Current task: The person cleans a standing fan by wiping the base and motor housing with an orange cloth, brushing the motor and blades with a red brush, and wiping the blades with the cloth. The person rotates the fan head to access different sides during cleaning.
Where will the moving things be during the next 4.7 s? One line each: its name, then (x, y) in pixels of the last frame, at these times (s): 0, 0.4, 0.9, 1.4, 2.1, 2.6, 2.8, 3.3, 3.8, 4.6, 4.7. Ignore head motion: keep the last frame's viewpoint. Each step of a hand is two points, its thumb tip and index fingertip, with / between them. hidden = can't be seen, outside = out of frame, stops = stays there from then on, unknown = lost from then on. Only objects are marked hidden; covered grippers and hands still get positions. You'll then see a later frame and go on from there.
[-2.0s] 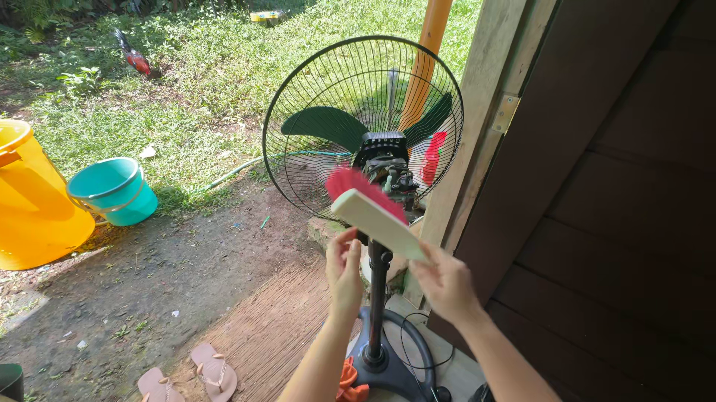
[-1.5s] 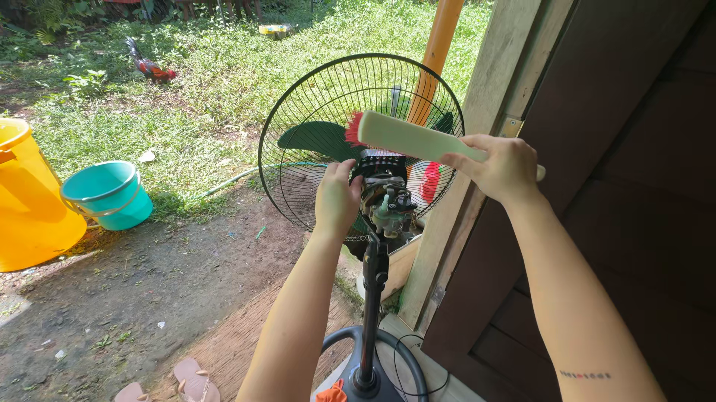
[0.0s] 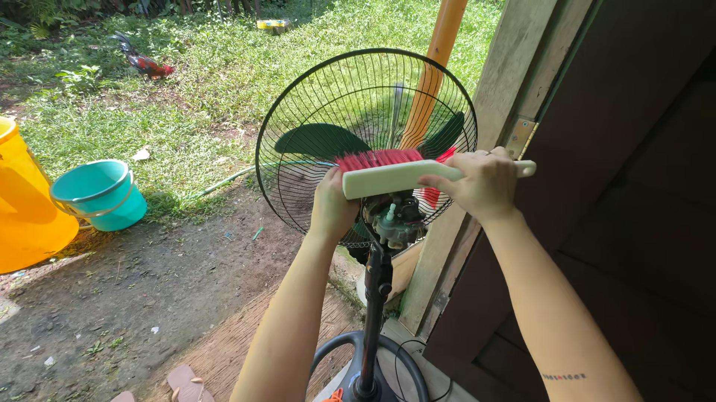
pale green hand brush with red bristles: (414, 172) (417, 178) (416, 175) (428, 133) (450, 235) (420, 254) (432, 271) (419, 274) (465, 195) (413, 275) (447, 261)
black standing fan with green blades: (388, 194) (388, 197) (388, 194) (389, 190) (384, 187) (385, 185) (383, 181) (387, 182) (386, 186) (381, 179) (379, 182)
right hand: (427, 183)/(453, 174) (430, 187)/(457, 180) (428, 185)/(457, 182) (453, 138)/(475, 152) (467, 248)/(473, 272) (430, 271)/(425, 289) (448, 290)/(453, 301) (434, 290)/(439, 295) (466, 226)/(456, 238) (425, 293)/(421, 305) (454, 284)/(443, 294)

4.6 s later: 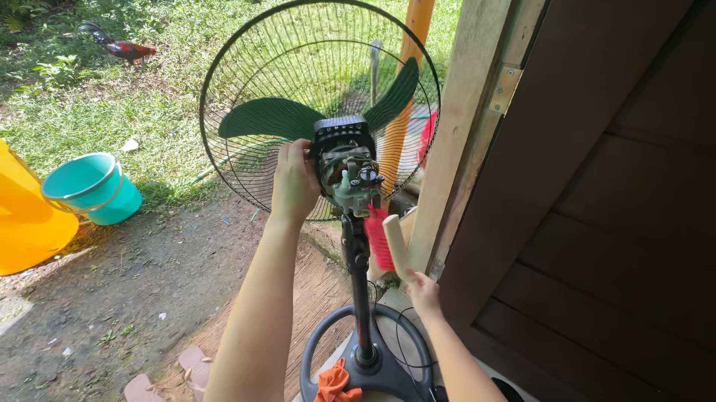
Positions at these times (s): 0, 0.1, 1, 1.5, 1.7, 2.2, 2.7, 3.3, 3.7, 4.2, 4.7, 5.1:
pale green hand brush with red bristles: (394, 250) (425, 234) (418, 234) (397, 243) (403, 226) (409, 293) (342, 230) (365, 246) (301, 268) (284, 244) (324, 178) (320, 176)
black standing fan with green blades: (346, 156) (344, 159) (346, 162) (348, 155) (351, 157) (354, 160) (354, 160) (367, 162) (353, 159) (353, 164) (356, 162) (362, 164)
left hand: (309, 163)/(308, 144) (308, 161)/(308, 143) (309, 165)/(310, 146) (312, 162)/(311, 144) (311, 162)/(312, 145) (310, 184)/(309, 165) (277, 228)/(237, 215) (299, 195)/(233, 172) (267, 190)/(224, 175) (237, 191)/(224, 175) (239, 192)/(225, 181) (244, 192)/(228, 180)
right hand: (406, 268)/(403, 280) (433, 257)/(424, 267) (437, 248)/(446, 255) (409, 258)/(415, 268) (411, 237)/(413, 242) (417, 299)/(421, 299) (369, 257)/(354, 221) (395, 278)/(385, 241) (326, 304)/(321, 269) (310, 279)/(308, 245) (329, 231)/(343, 196) (321, 234)/(338, 200)

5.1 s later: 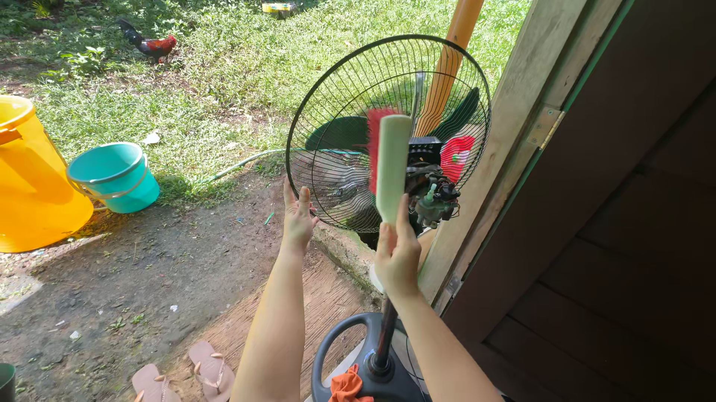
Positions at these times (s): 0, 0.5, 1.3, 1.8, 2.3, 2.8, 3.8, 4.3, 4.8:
pale green hand brush with red bristles: (390, 179) (383, 183) (385, 207) (380, 206) (370, 225) (369, 216) (381, 193) (371, 244) (373, 251)
left hand: (305, 188)/(287, 175) (304, 189)/(289, 175) (301, 190)/(285, 176) (287, 187)/(306, 200) (287, 185)/(303, 201) (285, 187)/(301, 202) stops
right hand: (384, 232)/(404, 202) (382, 234)/(398, 206) (377, 260)/(396, 231) (359, 248)/(387, 221) (354, 257)/(382, 229) (352, 251)/(380, 226) (363, 229)/(391, 206) (365, 275)/(387, 250) (368, 283)/(386, 256)

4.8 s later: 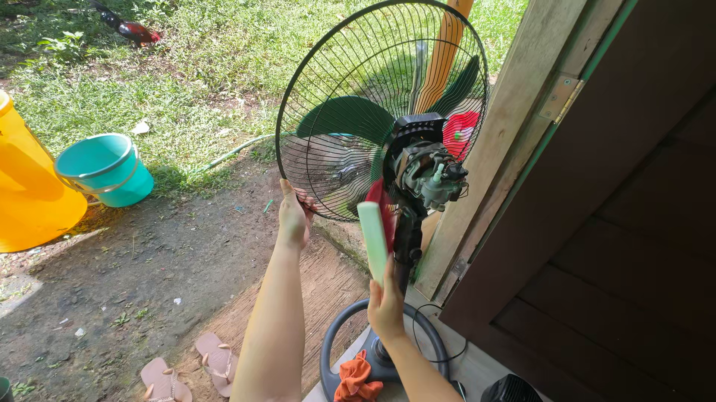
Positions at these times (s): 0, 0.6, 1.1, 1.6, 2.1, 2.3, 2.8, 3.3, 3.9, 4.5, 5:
pale green hand brush with red bristles: (376, 243) (381, 250) (369, 230) (417, 259) (489, 255) (507, 261) (505, 267) (465, 249) (472, 253) (508, 212) (478, 273)
black standing fan with green blades: (418, 153) (421, 152) (420, 151) (423, 153) (420, 151) (416, 150) (426, 156) (435, 163) (443, 158) (449, 160) (442, 161)
left hand: (281, 182)/(300, 197) (281, 182)/(301, 196) (280, 181)/(301, 195) (328, 225)/(335, 231) (435, 226)/(395, 199) (428, 213)/(398, 200) (425, 226)/(413, 213) (428, 242)/(423, 226) (420, 238)/(404, 198) (413, 217)/(411, 214) (405, 212)/(406, 212)
right hand: (373, 278)/(391, 249) (381, 283)/(399, 255) (378, 271)/(391, 242) (449, 299)/(452, 268) (511, 295)/(517, 269) (523, 299)/(533, 274) (519, 308)/(531, 282) (477, 293)/(482, 264) (494, 290)/(497, 261) (512, 269)/(525, 241) (491, 309)/(505, 283)

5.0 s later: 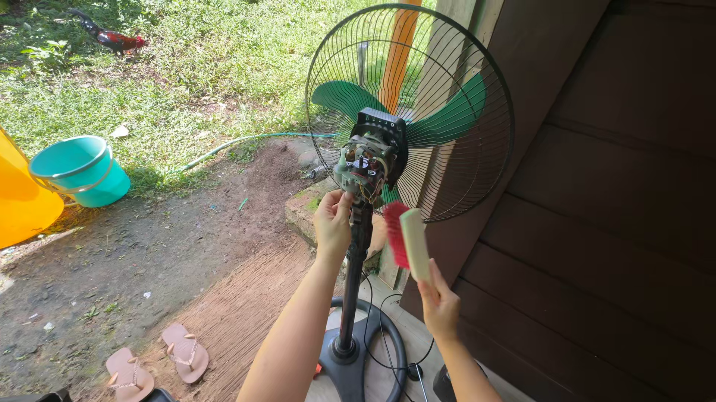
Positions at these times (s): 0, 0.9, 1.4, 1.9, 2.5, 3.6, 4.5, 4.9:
pale green hand brush with red bristles: (412, 246) (417, 175) (397, 248) (414, 109) (415, 196) (409, 199) (406, 206) (400, 224)
left hand: (348, 193)/(351, 195) (351, 193)/(360, 198) (355, 196)/(363, 198) stops
right hand: (422, 275)/(434, 253) (423, 215)/(439, 188) (407, 283)/(420, 259) (419, 170)/(440, 141) (414, 235)/(432, 212) (399, 238)/(420, 219) (397, 243)/(416, 226) (398, 255)/(415, 236)

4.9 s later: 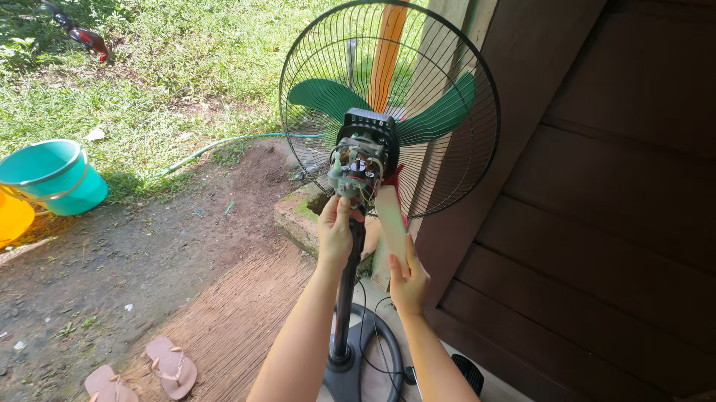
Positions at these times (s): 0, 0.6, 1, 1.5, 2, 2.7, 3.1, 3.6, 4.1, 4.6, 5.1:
pale green hand brush with red bristles: (393, 227) (395, 240) (386, 237) (383, 246) (405, 221) (404, 222) (431, 207) (403, 261) (408, 192) (435, 181) (402, 127)
right hand: (391, 258)/(408, 238) (399, 277)/(410, 255) (385, 266)/(402, 246) (397, 275)/(406, 252) (413, 259)/(421, 234) (414, 260)/(423, 233) (426, 252)/(439, 226) (403, 295)/(414, 272) (406, 233)/(422, 210) (433, 235)/(447, 209) (422, 168)/(431, 136)

